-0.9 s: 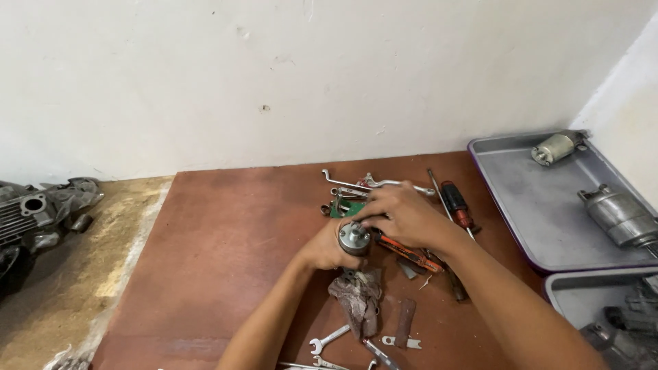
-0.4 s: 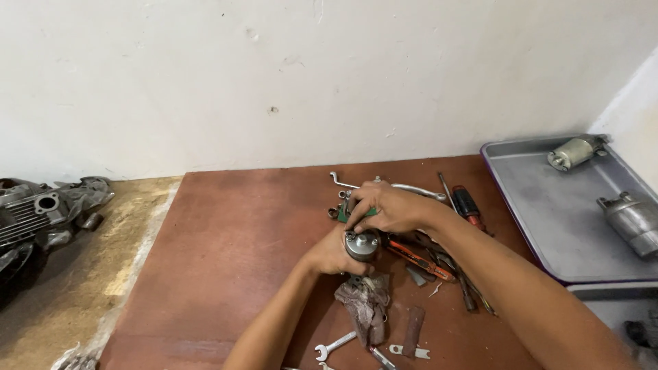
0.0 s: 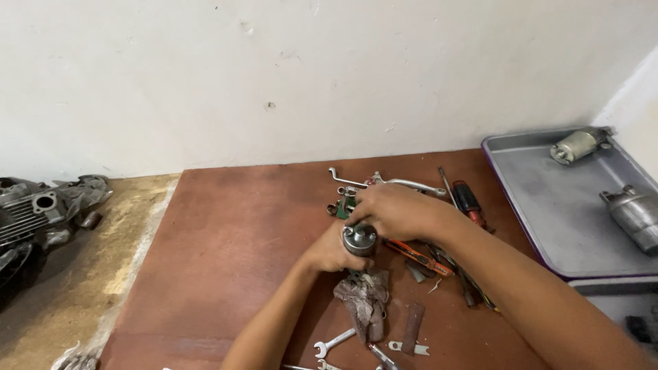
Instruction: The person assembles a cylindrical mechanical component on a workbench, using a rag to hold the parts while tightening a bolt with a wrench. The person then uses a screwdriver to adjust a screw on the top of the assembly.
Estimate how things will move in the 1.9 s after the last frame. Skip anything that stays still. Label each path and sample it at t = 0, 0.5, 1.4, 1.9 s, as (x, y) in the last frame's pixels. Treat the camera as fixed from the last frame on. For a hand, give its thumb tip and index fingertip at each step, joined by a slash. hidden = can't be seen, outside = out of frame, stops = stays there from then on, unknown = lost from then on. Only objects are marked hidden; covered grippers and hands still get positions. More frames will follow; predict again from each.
cylindrical metal starter motor: (360, 241) (357, 237) (374, 240) (378, 246)
left hand: (372, 267)/(372, 242) (368, 255)/(376, 241) (378, 269)/(380, 241) (377, 272)/(373, 200)
right hand: (367, 224)/(355, 227) (364, 252)/(359, 233) (383, 248)/(372, 219) (374, 264)/(373, 230)

